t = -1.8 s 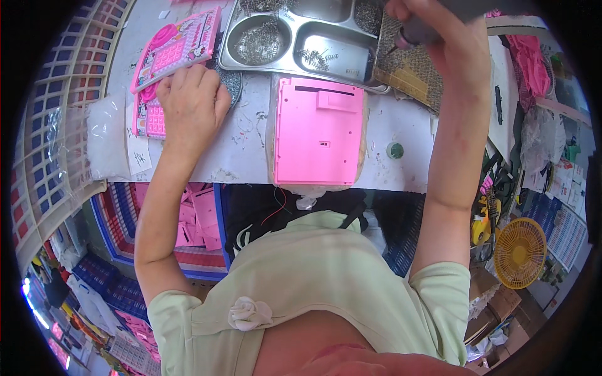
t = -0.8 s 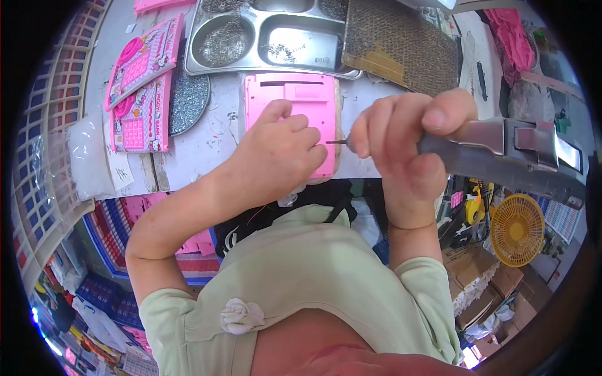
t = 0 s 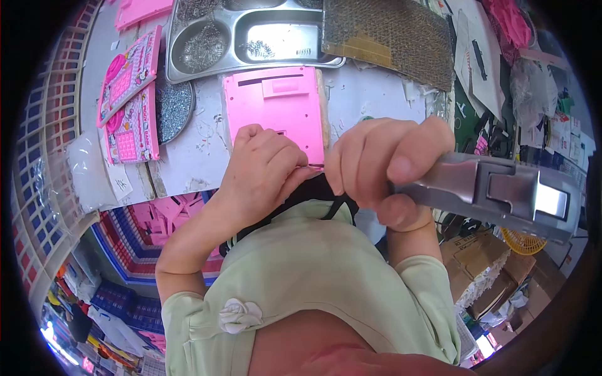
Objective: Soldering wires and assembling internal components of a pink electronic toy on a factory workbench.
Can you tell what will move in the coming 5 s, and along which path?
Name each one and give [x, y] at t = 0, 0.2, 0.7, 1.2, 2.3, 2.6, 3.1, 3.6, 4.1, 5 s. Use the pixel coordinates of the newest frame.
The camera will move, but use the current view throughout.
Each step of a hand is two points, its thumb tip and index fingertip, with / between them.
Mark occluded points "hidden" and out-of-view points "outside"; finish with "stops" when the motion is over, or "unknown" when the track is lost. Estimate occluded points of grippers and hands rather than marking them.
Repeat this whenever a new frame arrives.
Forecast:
grey electric screwdriver: [456, 186] [447, 187] [418, 183] [459, 161] [420, 198] [446, 202] [430, 206] [414, 202] [402, 206] [404, 204]
left hand: [305, 168]/[300, 164] [300, 168]/[301, 160] [300, 173]/[291, 162] [171, 122]/[168, 114] [277, 162]/[268, 158] [275, 161]/[265, 157] [279, 156]/[267, 157] [281, 155]/[274, 156] [287, 144]/[282, 139] [289, 141]/[289, 134]
right hand: [391, 229]/[399, 161] [377, 234]/[388, 165] [338, 237]/[349, 168] [397, 203]/[415, 150] [363, 218]/[375, 180] [373, 215]/[397, 181] [360, 222]/[374, 183] [349, 211]/[358, 178] [333, 207]/[349, 182] [332, 217]/[345, 185]

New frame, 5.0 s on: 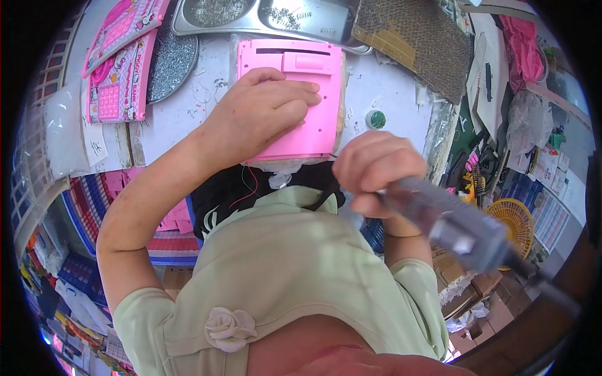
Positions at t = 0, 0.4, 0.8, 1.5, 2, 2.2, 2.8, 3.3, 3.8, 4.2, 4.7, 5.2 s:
grey electric screwdriver: [428, 211] [429, 215] [459, 175] [453, 52] [445, 52] [436, 36] [461, 121] [499, 101] [388, 40] outside outside outside
left hand: [296, 122]/[298, 115] [297, 124]/[299, 117] [298, 127]/[299, 120] [297, 129]/[292, 125] [297, 127]/[294, 124] [297, 129]/[295, 122] [296, 127]/[293, 123] [294, 133]/[294, 124] [262, 120]/[251, 110] [237, 107]/[222, 103] [267, 143]/[249, 140] [254, 79]/[225, 87]
right hand: [350, 215]/[368, 183] [339, 192]/[367, 170] [349, 174]/[375, 146] [335, 38]/[365, 23] [322, 44]/[348, 24] [316, 40]/[336, 18] [365, 119]/[384, 88] [449, 162]/[451, 81] [296, 172]/[297, 54] [262, 11]/outside [247, 15]/outside [257, 10]/outside

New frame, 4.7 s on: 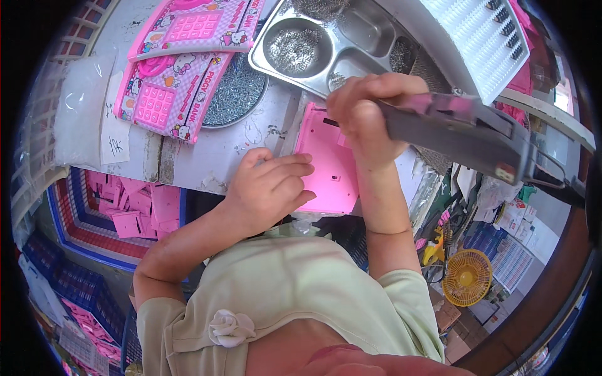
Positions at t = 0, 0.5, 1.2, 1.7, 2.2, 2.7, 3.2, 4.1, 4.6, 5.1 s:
grey electric screwdriver: [437, 127] [464, 180] [467, 202] [468, 180] [421, 123] [413, 170] [447, 240] [400, 238] [369, 248] [412, 282]
left hand: [305, 194]/[294, 190] [316, 142]/[298, 145] [314, 160]/[293, 166] [301, 160]/[294, 155] [307, 184]/[293, 189] [309, 184]/[300, 183] [297, 178]/[300, 171] [237, 90]/[240, 83] [261, 117]/[249, 111] [289, 202]/[290, 198]
right hand: [351, 101]/[374, 79] [433, 192]/[449, 136] [426, 232]/[444, 177] [404, 182]/[427, 131] [325, 95]/[349, 89] [315, 141]/[345, 127] [386, 262]/[399, 215] [320, 232]/[337, 207] [285, 216]/[304, 213] [343, 292]/[365, 258]

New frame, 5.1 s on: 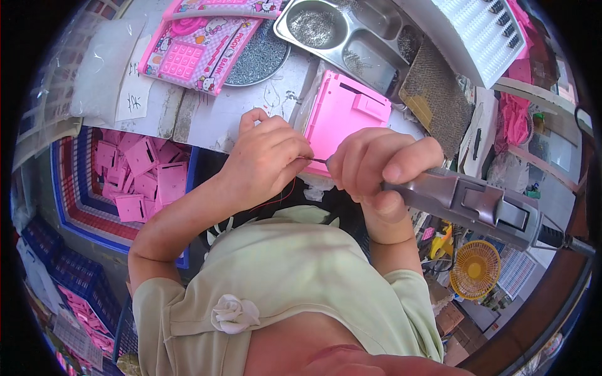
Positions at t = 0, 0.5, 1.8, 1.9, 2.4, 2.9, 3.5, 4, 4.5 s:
grey electric screwdriver: [442, 197] [399, 208] [442, 151] [456, 187] [468, 194] [472, 162] [487, 133] [482, 29] [482, 29]
pink toy panel with plain back cover: [345, 127] [345, 127] [345, 127] [345, 127] [352, 133] [131, 214] [134, 231] hidden hidden
pink printed keypad panel with circuit board: [226, 7] [226, 7] [226, 7] [226, 7] [226, 7] [226, 7] outside [297, 1] [340, 129]
left hand: [303, 163]/[305, 156] [294, 159]/[313, 146] [337, 151]/[360, 140] [337, 151]/[358, 139] [353, 110]/[367, 89] [122, 221]/[117, 225] outside outside [299, 114]/[308, 81]
right hand: [371, 218]/[392, 174] [314, 201]/[335, 182] [414, 129]/[434, 126] [419, 158]/[436, 151] [461, 181]/[472, 169] [469, 166]/[474, 142] [466, 142]/[499, 132] [382, 133]/[355, 80] [367, 140]/[378, 126]

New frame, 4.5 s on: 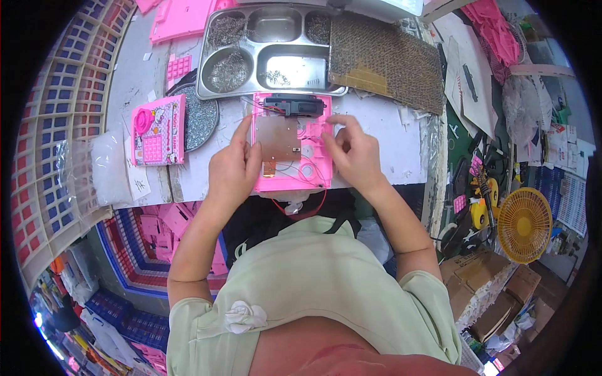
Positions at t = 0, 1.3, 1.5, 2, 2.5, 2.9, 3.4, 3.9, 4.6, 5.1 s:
small round black speaker: hidden hidden hidden hidden hidden outside [275, 10] [307, 165] stops
white plastic latch: hidden hidden hidden hidden hidden hidden hidden hidden [415, 128] [401, 132]
left hand: [254, 145]/[247, 116] [253, 181]/[246, 181] [260, 207]/[252, 207] [268, 199]/[264, 186] [270, 199]/[267, 192] [271, 203]/[267, 196] [272, 197]/[268, 191] [266, 196]/[263, 189] [260, 200]/[260, 190] [293, 69]/[285, 63]
right hand: [325, 138]/[330, 120] [294, 192]/[288, 169] [276, 198]/[271, 182] [280, 202]/[276, 188] outside outside outside [314, 167]/[314, 159] [403, 127]/[411, 122] [395, 144]/[399, 130]

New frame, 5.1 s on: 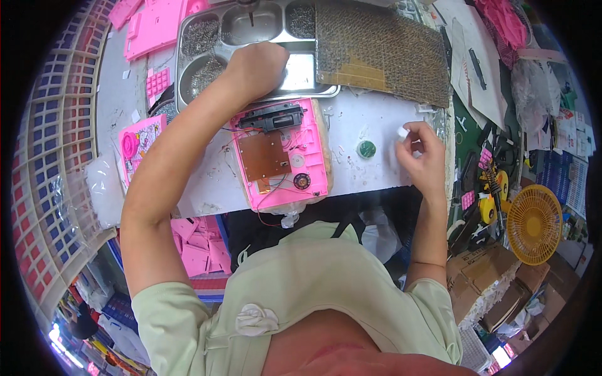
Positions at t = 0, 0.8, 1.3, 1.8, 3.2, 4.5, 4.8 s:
white plastic latch: [404, 133] [314, 192] [327, 164] [308, 162] [305, 159] [305, 159] hidden
left hand: [281, 69]/[272, 63] [292, 189]/[303, 187] [279, 176]/[277, 167] [283, 182]/[283, 173] [277, 181]/[280, 171] [293, 187]/[296, 179] [320, 161]/[317, 151]
right hand: [398, 145]/[402, 129] [328, 195]/[316, 181] [340, 171]/[335, 155] [325, 168]/[317, 158] [332, 174]/[328, 159] [329, 132]/[322, 115] [337, 148]/[340, 126]

